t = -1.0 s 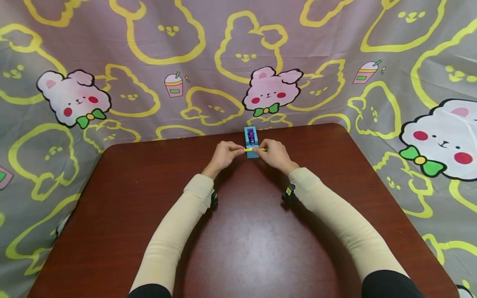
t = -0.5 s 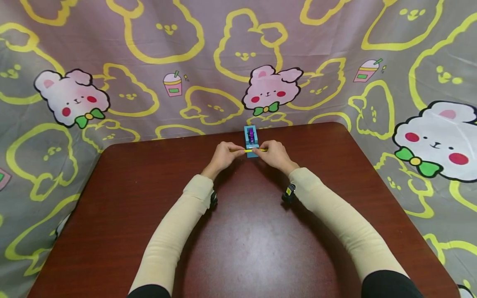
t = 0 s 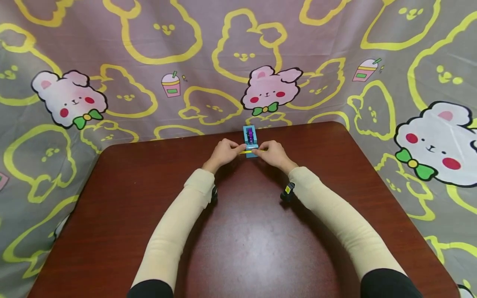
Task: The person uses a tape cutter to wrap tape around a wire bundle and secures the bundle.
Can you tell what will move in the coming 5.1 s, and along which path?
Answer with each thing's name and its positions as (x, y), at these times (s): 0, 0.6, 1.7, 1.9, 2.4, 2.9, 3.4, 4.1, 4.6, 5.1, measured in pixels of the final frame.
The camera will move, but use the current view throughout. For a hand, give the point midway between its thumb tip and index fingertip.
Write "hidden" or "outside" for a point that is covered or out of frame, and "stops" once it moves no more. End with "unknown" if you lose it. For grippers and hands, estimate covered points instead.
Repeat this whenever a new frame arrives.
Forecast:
yellow wire bundle: (249, 151) (248, 152) (248, 162) (248, 156) (253, 154) (249, 152) (249, 156) (249, 158) stops
left hand: (243, 150) (248, 148) (249, 148) (247, 150) (244, 146) (240, 156) (239, 158) (239, 159) (239, 161) (234, 160)
right hand: (255, 153) (255, 154) (253, 158) (252, 158) (260, 155) (260, 153) (257, 154) (250, 161) (253, 169) (263, 165)

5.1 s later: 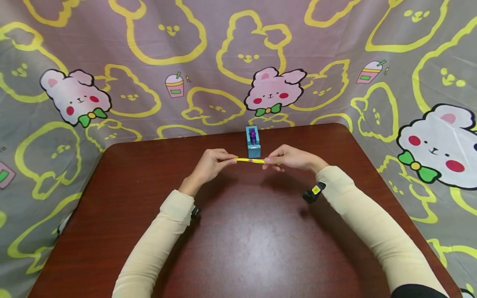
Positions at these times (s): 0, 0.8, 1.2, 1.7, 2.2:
left hand: (237, 161) (226, 159) (223, 159) (222, 162) (223, 166)
right hand: (265, 165) (271, 155) (269, 154) (266, 158) (265, 162)

